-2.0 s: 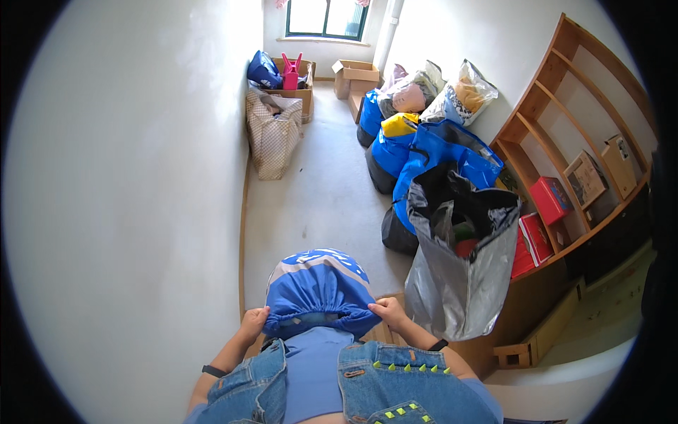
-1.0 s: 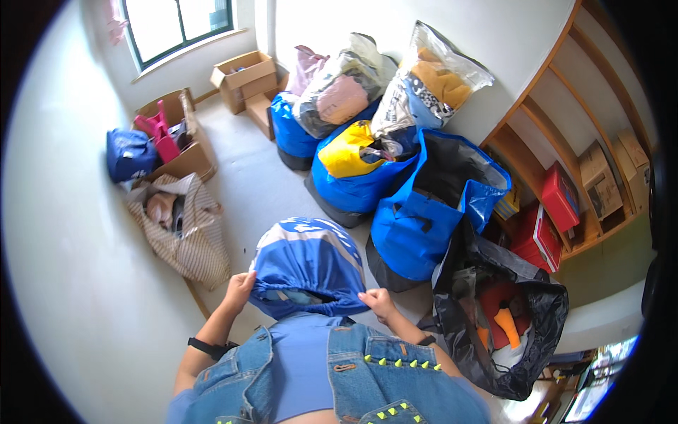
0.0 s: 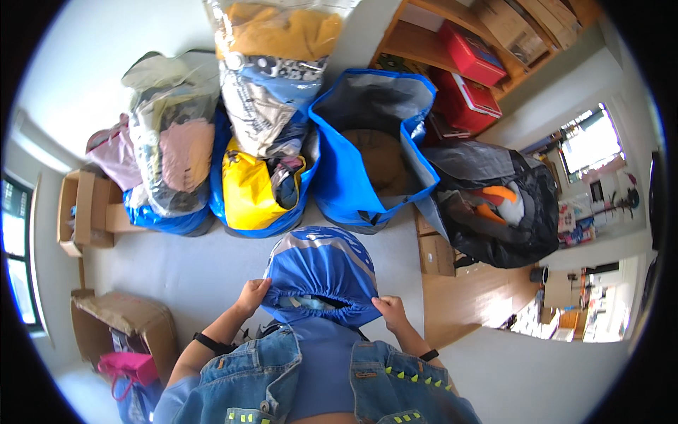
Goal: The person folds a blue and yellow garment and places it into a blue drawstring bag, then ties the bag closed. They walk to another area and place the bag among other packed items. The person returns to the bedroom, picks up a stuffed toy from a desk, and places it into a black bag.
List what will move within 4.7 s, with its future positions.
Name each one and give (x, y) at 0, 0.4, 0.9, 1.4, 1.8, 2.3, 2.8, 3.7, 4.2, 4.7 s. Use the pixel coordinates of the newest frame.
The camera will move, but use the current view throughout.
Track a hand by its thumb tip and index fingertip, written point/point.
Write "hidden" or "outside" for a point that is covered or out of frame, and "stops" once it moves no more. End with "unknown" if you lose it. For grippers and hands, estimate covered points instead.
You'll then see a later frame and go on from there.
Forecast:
blue drawstring bag: (321, 276) (331, 281) (331, 279) (318, 276) (289, 273) (225, 285) (157, 249) (143, 186) (146, 181) (147, 177)
clear zip bag with mustard sweater and clothes: (273, 69) (273, 69) (273, 69) (273, 69) (273, 69) (273, 69) (273, 69) (273, 69) (273, 69) (269, 51)
left hand: (268, 280)/(271, 294) (285, 270)/(278, 284) (285, 269)/(278, 284) (268, 279)/(270, 292) (236, 292)/(246, 301) (171, 314)/(182, 321) (94, 276)/(105, 286) (92, 178)/(96, 187) (111, 166)/(109, 171) (109, 123)/(108, 121)
right hand: (372, 300)/(381, 313) (372, 319)/(376, 333) (374, 315)/(378, 329) (369, 301)/(380, 313) (339, 278)/(356, 286) (254, 255)/(272, 261) (192, 214)/(213, 214) (174, 160)/(185, 167) outside (290, 2)/outside

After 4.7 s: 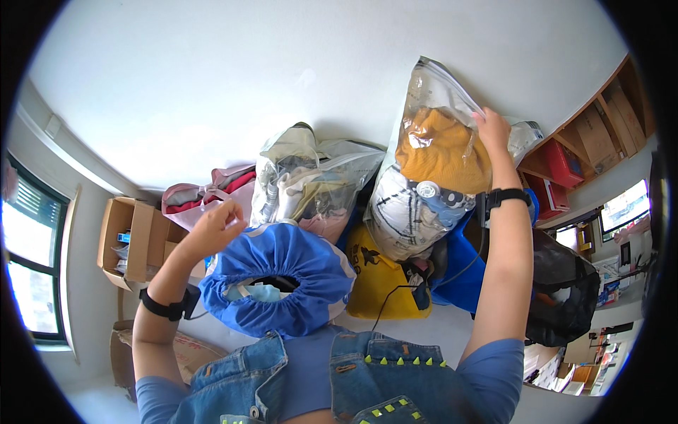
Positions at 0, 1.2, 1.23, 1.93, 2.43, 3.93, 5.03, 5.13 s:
clear zip bag with mustard sweater and clothes: (440, 164) (405, 207) (427, 189) (314, 118) (291, 113) (265, 110) (282, 106) (283, 106)
yellow tote bag: (386, 279) (386, 279) (386, 279) (386, 279) (387, 263) (393, 225) (401, 232) (401, 232)
large blue woven bag: (369, 303) (369, 303) (369, 303) (369, 303) (369, 303) (369, 303) (368, 273) (367, 275)
left hand: (244, 226)/(239, 219) (324, 254)/(308, 203) (309, 244)/(289, 189) (295, 188)/(292, 142) (283, 187)/(275, 138) (265, 203)/(248, 149) (277, 191)/(272, 144) (277, 190)/(272, 143)
right hand: (473, 117)/(480, 114) (247, 63)/outside outside (452, 168)/(465, 150) (382, 276)/(407, 267) (403, 188)/(408, 187) (455, 240)/(456, 242) (453, 256)/(451, 256)

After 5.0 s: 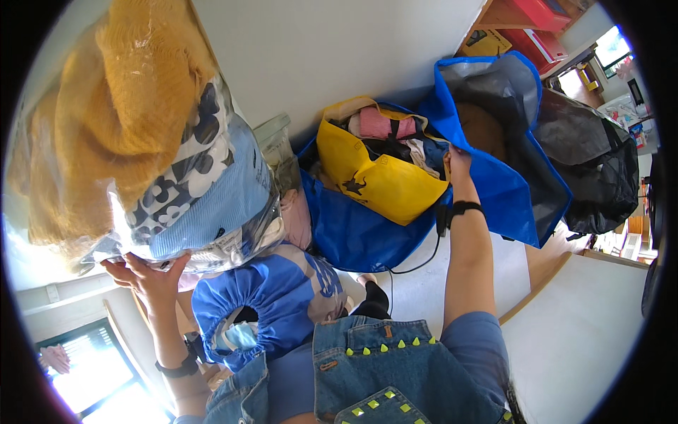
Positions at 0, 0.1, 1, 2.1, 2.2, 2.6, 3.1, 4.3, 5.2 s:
clear zip bag with mustard sweater and clothes: (148, 154) (148, 155) (149, 155) (148, 158) (150, 161) (145, 161) (145, 165) (133, 181) (118, 190)
large blue woven bag: (366, 228) (366, 230) (363, 237) (352, 241) (349, 242) (375, 244) (369, 247) (344, 288) (344, 288)
left hand: (185, 253)/(124, 252) (185, 251)/(124, 249) (186, 248)/(123, 244) (190, 249)/(126, 242) (190, 248)/(128, 243) (192, 245)/(132, 233) (193, 241)/(134, 222) (176, 257)/(120, 247) (143, 258)/(105, 237)
right hand: (448, 145)/(451, 145) (455, 164)/(453, 165) (413, 233)/(425, 214) (370, 289)/(371, 288) (349, 240)/(364, 226) (326, 215)/(329, 214) (303, 240)/(305, 235) (211, 228)/(211, 140) (212, 210)/(227, 146)

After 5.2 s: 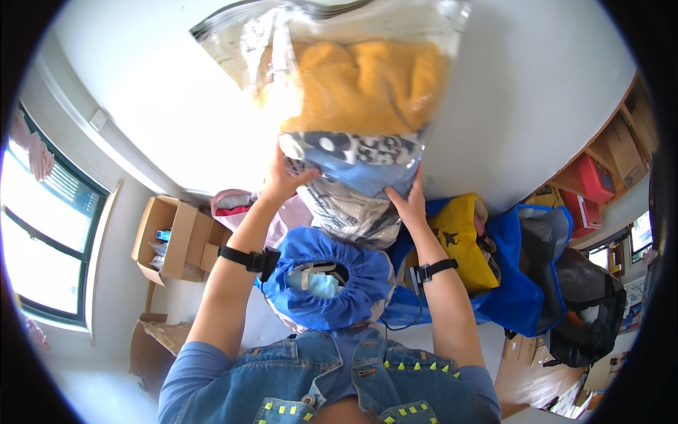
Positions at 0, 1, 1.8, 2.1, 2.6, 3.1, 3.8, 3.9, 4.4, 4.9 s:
blue drawstring bag: (328, 281) (328, 281) (316, 306) (320, 320) (340, 336) (391, 359) (572, 340) (566, 301) (456, 244) (459, 229)
clear zip bag with mustard sweater and clothes: (350, 122) (363, 132) (363, 144) (363, 143) (369, 137) stops
large blue woven bag: (418, 291) (418, 291) (418, 291) (418, 291) (418, 291) (418, 291) (418, 291) (418, 291) (418, 291) (425, 304)
left hand: (317, 173)/(290, 133) (292, 227)/(284, 190) (318, 200)/(337, 170) (319, 199)/(337, 170) (340, 269)/(349, 247) (372, 364)/(368, 353) (610, 289)/(596, 267) (603, 241)/(586, 216) (432, 225)/(430, 211) (392, 249)/(386, 235)
right hand: (388, 189)/(417, 165) (359, 292)/(362, 249) (335, 367)/(345, 362) (333, 383)/(344, 379) (340, 403)/(351, 403) (400, 409)/(409, 416) unknown

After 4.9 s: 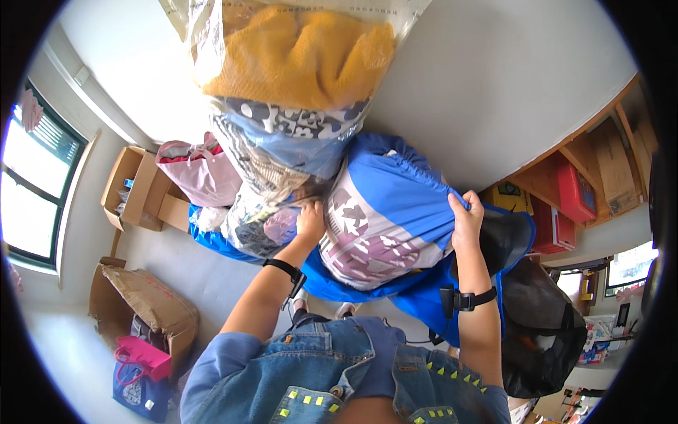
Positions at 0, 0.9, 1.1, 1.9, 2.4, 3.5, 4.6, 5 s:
blue drawstring bag: (388, 212) (381, 214) (381, 217) (353, 256) stops
clear zip bag with mustard sweater and clothes: (295, 95) (295, 95) (295, 95) (295, 95) (295, 95) (313, 101) (170, 104) (241, 103)
large blue woven bag: (344, 284) (324, 276) (325, 279) (326, 289) (316, 291) (305, 265) stops
left hand: (322, 220)/(318, 204) (321, 291)/(319, 281) (323, 294)/(324, 284) (319, 286)/(323, 284) (310, 282)/(311, 277) (293, 207)/(279, 180) (168, 198)/(184, 185) (238, 171)/(214, 151)
right hand: (451, 194)/(463, 209) (422, 231)/(437, 211) (426, 253)/(463, 216) (376, 248)/(369, 243) (387, 297)/(389, 284) (393, 89)/(389, 84) (226, 43)/(225, 39) (306, 89)/(309, 98)

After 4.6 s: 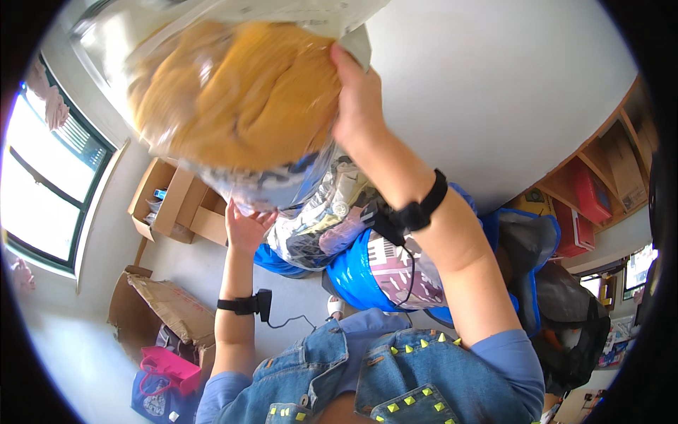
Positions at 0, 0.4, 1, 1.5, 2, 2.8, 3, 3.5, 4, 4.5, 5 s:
blue drawstring bag: (418, 265) (418, 265) (418, 265) (418, 265) (418, 265) (436, 240) (432, 245) (423, 282) (413, 256) (421, 274) (394, 291)
clear zip bag with mustard sweater and clothes: (244, 106) (300, 115) (302, 110) (305, 117) (300, 120) stops
yellow tote bag: hidden hidden hidden hidden hidden hidden hidden (459, 207) (459, 207) (459, 207) (433, 215)
large blue woven bag: (355, 278) (355, 278) (355, 278) (355, 278) (355, 278) (367, 282) (368, 285) (371, 242) (352, 247) (361, 243) (356, 241)
left hand: (229, 201)/(241, 191) (297, 180)/(269, 161) (315, 164)/(291, 125) (314, 176)/(298, 140) (288, 187)/(273, 162) (372, 228)/(371, 222) (367, 224)/(364, 222) (345, 256)/(346, 253) (337, 237)/(335, 234) (345, 277)/(332, 261) (335, 278)/(330, 277)
right hand: (337, 51)/(325, 49) (363, 105)/(362, 114) (363, 111)/(380, 108) (455, 172)/(465, 155) (501, 250)/(508, 241) (466, 267)/(480, 238) (457, 265)/(466, 240) (450, 291)/(448, 289) (412, 251)/(424, 240) (471, 265)/(467, 257) (460, 244)/(458, 251)

